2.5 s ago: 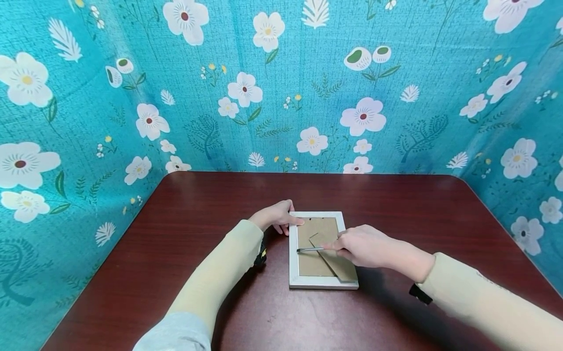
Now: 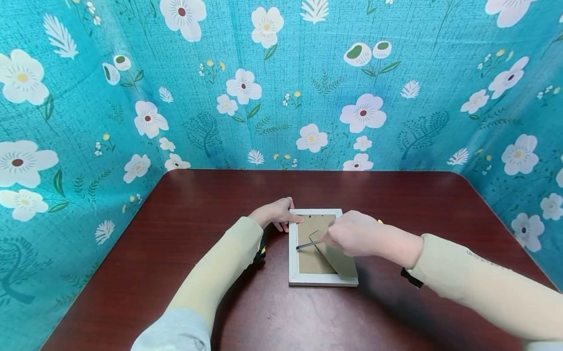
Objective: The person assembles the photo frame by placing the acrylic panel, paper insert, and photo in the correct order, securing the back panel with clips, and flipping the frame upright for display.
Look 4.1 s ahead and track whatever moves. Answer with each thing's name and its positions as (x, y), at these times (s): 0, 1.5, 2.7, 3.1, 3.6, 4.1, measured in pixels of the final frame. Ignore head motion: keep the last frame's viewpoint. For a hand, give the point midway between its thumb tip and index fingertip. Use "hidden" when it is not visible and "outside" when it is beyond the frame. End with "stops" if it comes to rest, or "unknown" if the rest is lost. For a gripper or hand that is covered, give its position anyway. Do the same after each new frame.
black and yellow screwdriver: (337, 236) (342, 243) (346, 250) (353, 247) (369, 257) (376, 271)
right hand: (333, 243) (338, 248) (341, 250) (343, 248) (357, 256) (363, 271)

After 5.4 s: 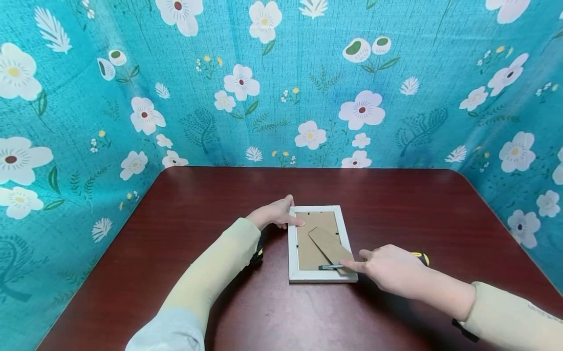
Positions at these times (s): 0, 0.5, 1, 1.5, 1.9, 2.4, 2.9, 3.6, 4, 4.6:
black and yellow screwdriver: (373, 263) (370, 262) (376, 231) (388, 222) (394, 222) (397, 225) stops
right hand: (363, 266) (357, 264) (367, 231) (380, 218) (390, 218) (396, 218) (396, 217) (373, 204) (341, 209) (338, 211)

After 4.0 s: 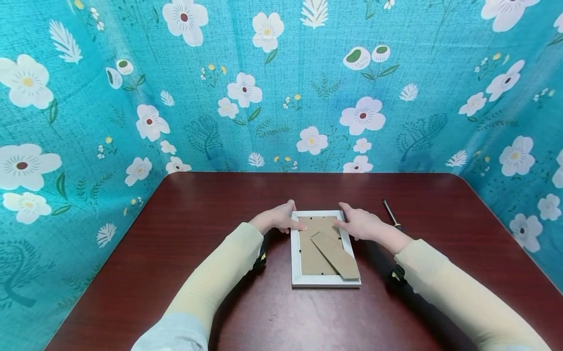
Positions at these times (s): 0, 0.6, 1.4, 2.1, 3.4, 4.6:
white photo frame: (324, 248) (324, 248) (323, 245) (323, 241) (317, 229) (322, 214)
left hand: (305, 222) (305, 222) (302, 216) (302, 264) (308, 241) (299, 222)
right hand: (343, 213) (340, 215) (342, 215) (343, 213) (328, 186) (350, 181)

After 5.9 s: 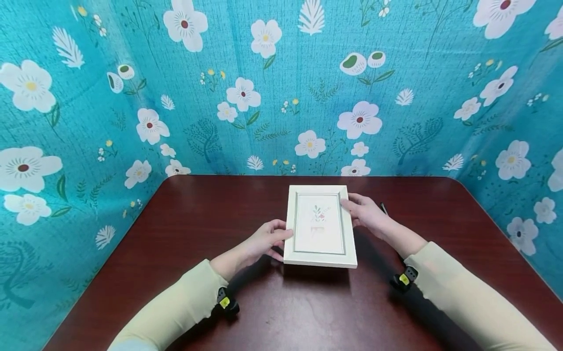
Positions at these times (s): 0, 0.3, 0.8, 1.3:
white photo frame: (319, 225) (318, 231) (317, 240) (319, 242)
right hand: (347, 198) (341, 211) (340, 218) (339, 222)

